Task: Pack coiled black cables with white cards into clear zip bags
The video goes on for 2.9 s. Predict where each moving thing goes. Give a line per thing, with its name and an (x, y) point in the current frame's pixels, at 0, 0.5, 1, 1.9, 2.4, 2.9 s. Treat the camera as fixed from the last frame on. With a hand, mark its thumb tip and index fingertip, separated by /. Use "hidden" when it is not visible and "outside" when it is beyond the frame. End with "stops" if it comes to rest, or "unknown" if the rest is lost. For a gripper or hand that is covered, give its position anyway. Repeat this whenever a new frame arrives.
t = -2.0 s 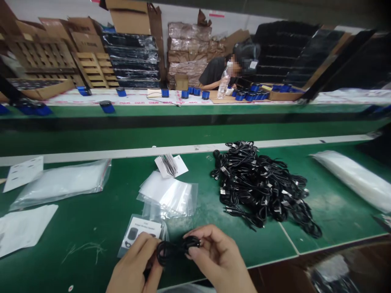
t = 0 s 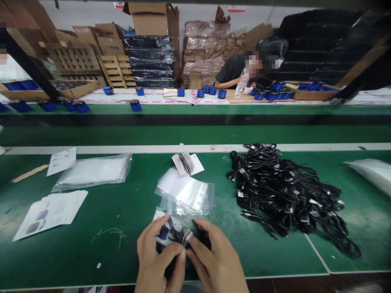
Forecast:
clear zip bag with white card: (169, 233) (169, 235) (168, 233) (168, 237) (167, 258) (175, 257)
coiled black cable: (182, 238) (176, 237) (175, 240) (169, 237) (164, 258) (176, 264)
left hand: (175, 250)/(184, 252) (175, 253)/(183, 258) (172, 251)/(180, 257) (172, 259)/(175, 214) (179, 248)/(174, 263) (166, 234)/(165, 250)
right hand: (194, 246)/(186, 237) (194, 248)/(184, 253) (187, 248)/(180, 246) (182, 239)/(176, 251) (183, 265)/(181, 238) (190, 234)/(192, 249)

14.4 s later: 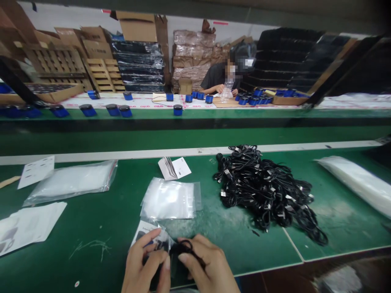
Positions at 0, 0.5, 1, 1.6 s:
clear zip bag with white card: hidden (153, 243) (162, 271) (162, 270)
coiled black cable: (181, 251) (168, 255) (169, 267) (160, 273)
right hand: (183, 255)/(172, 247) (178, 262)/(170, 269) (178, 265)/(171, 275) (178, 249)/(177, 261)

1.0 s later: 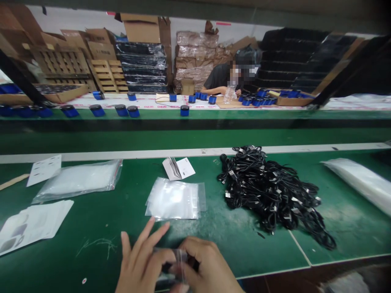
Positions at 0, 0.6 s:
coiled black cable: (174, 267) (166, 272)
right hand: (184, 265)/(176, 274) (184, 249)/(182, 261)

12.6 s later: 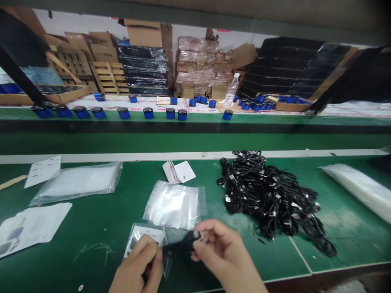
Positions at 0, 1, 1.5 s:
clear zip bag with white card: (147, 246) (153, 250) (157, 285)
coiled black cable: (181, 246) (157, 256) (155, 286)
right hand: (198, 237)/(197, 230) (173, 260)/(166, 272) (173, 285)/(166, 288)

